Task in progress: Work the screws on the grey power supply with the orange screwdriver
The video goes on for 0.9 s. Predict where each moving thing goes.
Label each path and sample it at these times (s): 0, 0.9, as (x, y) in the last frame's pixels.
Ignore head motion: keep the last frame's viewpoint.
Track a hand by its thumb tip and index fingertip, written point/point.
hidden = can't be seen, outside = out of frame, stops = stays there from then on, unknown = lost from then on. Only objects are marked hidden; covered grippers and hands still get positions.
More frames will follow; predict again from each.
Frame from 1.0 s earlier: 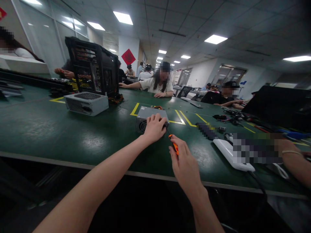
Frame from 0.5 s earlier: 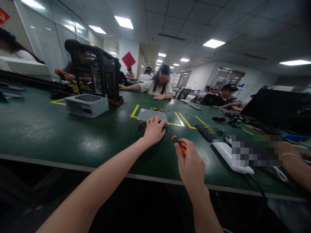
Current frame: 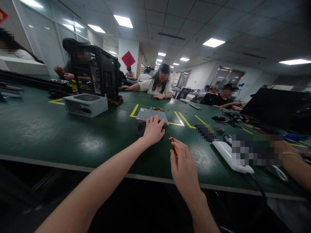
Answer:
orange and black screwdriver: (173, 144) (185, 144)
right hand: (174, 151)/(174, 143) (185, 148)/(184, 142)

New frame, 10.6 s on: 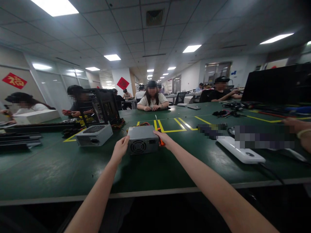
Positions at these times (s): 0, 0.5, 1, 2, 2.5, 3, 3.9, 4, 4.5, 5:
grey power supply with side fan: (143, 140) (160, 108) (161, 133) (159, 133) stops
orange and black screwdriver: (160, 135) (179, 120) (176, 130) (173, 131) (172, 131) (173, 131) (173, 130) (173, 131) (175, 126) (171, 123)
left hand: (130, 137)/(131, 138) (148, 117)/(145, 109) (149, 131)/(149, 131) (155, 132)/(153, 130) (150, 129)/(152, 126) (90, 172)/(91, 161) (157, 154)/(157, 146) (153, 151)/(156, 144) (149, 149)/(152, 148) (152, 150)/(152, 149)
right hand: (153, 132)/(155, 137) (173, 117)/(172, 118) (170, 127)/(172, 131) (168, 129)/(169, 131) (168, 129)/(169, 131) (168, 128)/(170, 131) (167, 128)/(169, 131) (167, 128)/(169, 131) (172, 124)/(172, 130) (170, 125)/(171, 121)

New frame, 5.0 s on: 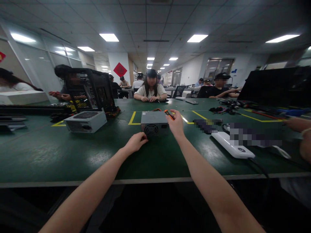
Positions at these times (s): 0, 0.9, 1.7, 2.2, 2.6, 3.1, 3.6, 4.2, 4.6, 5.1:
orange and black screwdriver: (169, 114) (174, 131) (172, 131) (169, 132) (172, 131) (171, 132) (174, 130) (173, 131) stops
left hand: (147, 140)/(147, 140) (159, 136)/(161, 129) (158, 136)/(161, 129) (158, 136)/(159, 129) (158, 136)/(157, 132) (157, 135)/(158, 134) (157, 135)/(157, 132) (158, 135)/(160, 130) stops
right hand: (168, 116)/(170, 112) (177, 125)/(180, 127) (176, 126)/(178, 127) (171, 129)/(173, 130) (175, 127)/(176, 128) (174, 129)/(175, 130) (177, 128)/(178, 128) (174, 130)/(175, 130) (172, 131)/(172, 130) (172, 131)/(172, 131)

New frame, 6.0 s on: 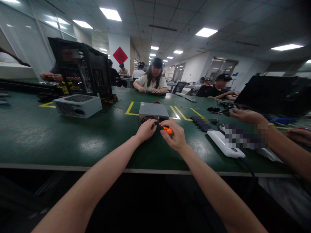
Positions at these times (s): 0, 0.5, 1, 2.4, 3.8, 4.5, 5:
left hand: (156, 126)/(158, 122) (153, 121)/(157, 114) (153, 121)/(157, 114) (151, 123)/(155, 114) (158, 123)/(160, 123) stops
right hand: (163, 131)/(161, 127) (166, 127)/(168, 123) (164, 136)/(161, 131) (162, 138)/(163, 131) (160, 136)/(157, 130) stops

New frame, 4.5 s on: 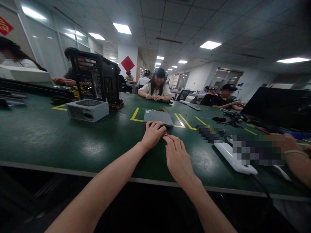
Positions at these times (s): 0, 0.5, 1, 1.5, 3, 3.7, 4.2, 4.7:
left hand: (165, 132)/(166, 131) (164, 132)/(166, 131) (165, 131)/(168, 129) (162, 130)/(165, 123) (162, 128)/(161, 123) stops
right hand: (168, 146)/(164, 137) (168, 145)/(163, 138) (169, 140)/(169, 134) (167, 145)/(166, 138) (169, 145)/(167, 139) (169, 146)/(166, 139) (171, 143)/(171, 138) (167, 144)/(165, 136)

